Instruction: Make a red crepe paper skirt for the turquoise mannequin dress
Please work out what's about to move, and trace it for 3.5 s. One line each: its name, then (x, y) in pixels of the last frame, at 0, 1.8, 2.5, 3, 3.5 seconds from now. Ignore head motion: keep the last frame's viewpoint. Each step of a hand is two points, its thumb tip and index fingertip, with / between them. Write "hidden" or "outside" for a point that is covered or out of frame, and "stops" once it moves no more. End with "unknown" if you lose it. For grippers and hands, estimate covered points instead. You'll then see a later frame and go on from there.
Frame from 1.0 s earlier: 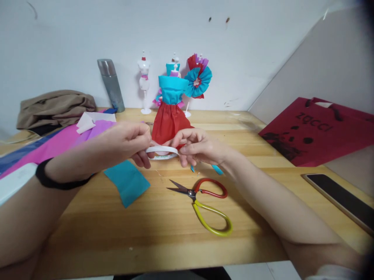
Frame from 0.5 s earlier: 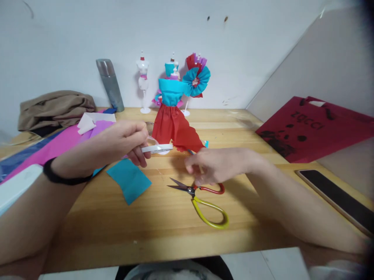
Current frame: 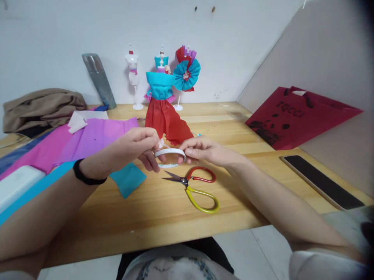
white tape roll: (170, 156) hidden (176, 163) stops
red and yellow scissors: (189, 184) (213, 194) (193, 177) (194, 175) (195, 174)
right hand: (181, 153)/(176, 156) (213, 210)/(198, 194) (199, 162)/(180, 180) (201, 157)/(182, 177) (202, 156)/(184, 177)

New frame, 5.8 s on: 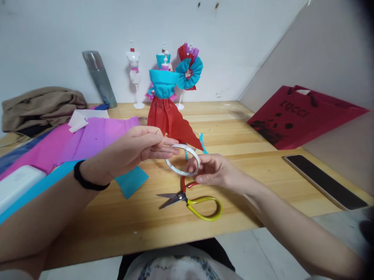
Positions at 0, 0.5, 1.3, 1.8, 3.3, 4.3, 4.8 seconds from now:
white tape roll: (182, 160) (213, 144) (210, 152) stops
thin strip of tape: hidden (182, 147) (170, 126) (167, 127) (178, 134) (171, 145) (172, 140)
left hand: (176, 137)/(154, 150) (172, 140)/(168, 152) (164, 128)/(166, 140) (162, 129)/(163, 138) (175, 142)/(178, 140) (169, 139)/(167, 137) (166, 137)/(163, 140)
right hand: (192, 180)/(192, 173) (219, 151)/(219, 150) (170, 126)/(182, 127) (169, 124)/(178, 128) (176, 132)/(192, 131) (177, 148)/(182, 150) (182, 135)/(182, 137)

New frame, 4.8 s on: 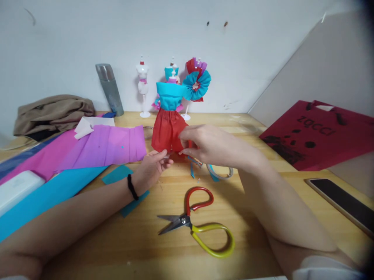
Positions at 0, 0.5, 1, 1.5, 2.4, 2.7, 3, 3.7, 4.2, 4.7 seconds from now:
thin strip of tape: (176, 153) (173, 155) (174, 154) (174, 154) (175, 155) (173, 149) (174, 149) (177, 143) (181, 148) (179, 142)
left hand: (170, 149)/(167, 152) (171, 150)/(170, 151) (171, 151)/(167, 153) (170, 150)/(165, 154) (171, 152)/(166, 155) (171, 152)/(166, 155) (172, 152)/(167, 155) (175, 159)/(173, 161) (174, 152)/(175, 155) (174, 146)/(170, 153)
right hand: (188, 149)/(188, 152) (180, 155)/(183, 161) (183, 152)/(185, 157) (183, 147)/(185, 151) (182, 150)/(184, 153) (177, 144)/(184, 144) (179, 144)/(185, 144) (175, 141)/(188, 138) (184, 141)/(191, 139) (186, 144)/(191, 141)

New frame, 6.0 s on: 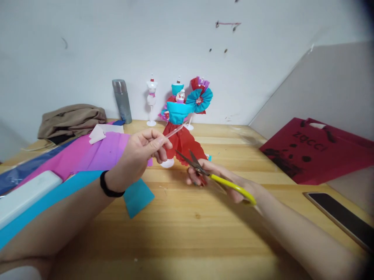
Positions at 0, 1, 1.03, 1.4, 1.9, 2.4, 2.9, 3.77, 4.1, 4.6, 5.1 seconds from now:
red and yellow scissors: (206, 173) (191, 184) (191, 184) (189, 183) (194, 178) (187, 195) (185, 195) (179, 211) (178, 207) stops
thin strip of tape: (176, 130) (183, 164) (183, 164) (180, 163) (174, 162) (170, 152) (176, 157) (173, 153) (173, 153) (175, 153) (177, 155)
left hand: (172, 137)/(168, 146) (179, 166)/(176, 172) (179, 166)/(176, 172) (177, 165)/(174, 170) (175, 161)/(172, 167) (171, 154)/(169, 162) (178, 158)/(172, 165) (172, 155)/(169, 161) (173, 153)/(169, 160) (178, 153)/(171, 160) (179, 156)/(174, 163)
right hand: (220, 198)/(193, 175) (186, 190)/(182, 188) (185, 190)/(182, 188) (180, 186)/(181, 187) (189, 180)/(185, 183) (190, 192)/(179, 206) (188, 195)/(176, 208) (189, 223)/(176, 209) (181, 189)/(180, 189) (181, 150)/(182, 151) (180, 153)/(184, 158)

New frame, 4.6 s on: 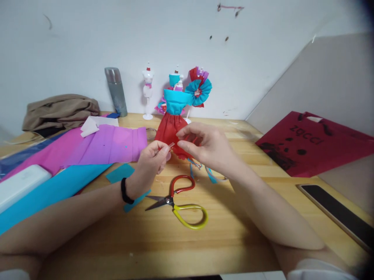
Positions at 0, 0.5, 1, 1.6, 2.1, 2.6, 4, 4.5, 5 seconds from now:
thin strip of tape: (171, 145) (174, 147) (179, 142) (187, 133) (187, 153) (175, 148) (175, 141) (176, 139) hidden
left hand: (174, 145)/(167, 152) (176, 149)/(170, 155) (181, 154)/(178, 146) (172, 147)/(173, 148) (170, 152)/(167, 153) (173, 147)/(172, 152) stops
right hand: (178, 142)/(179, 142) (176, 146)/(180, 151) (181, 140)/(186, 146) (193, 132)/(196, 138) (185, 145)/(187, 151) (175, 138)/(175, 145) (179, 133)/(178, 139) stops

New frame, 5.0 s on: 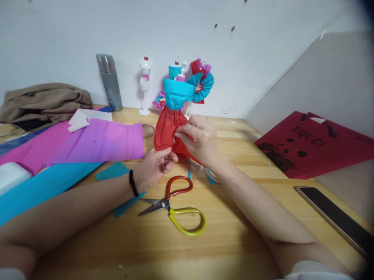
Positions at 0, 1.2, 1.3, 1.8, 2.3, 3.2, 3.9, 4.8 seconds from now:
left hand: (173, 147)/(171, 153) (176, 141)/(174, 142) (176, 141)/(175, 142) (177, 140)/(176, 142) (177, 141)/(176, 142) (176, 141)/(177, 142) (178, 141)/(177, 142) (174, 140)/(174, 142)
right hand: (176, 129)/(174, 138) (176, 129)/(176, 135) (176, 128)/(176, 135) (175, 130)/(175, 135) (175, 133)/(176, 132) (169, 137)/(182, 138) (182, 139)/(184, 147) (183, 141)/(183, 146)

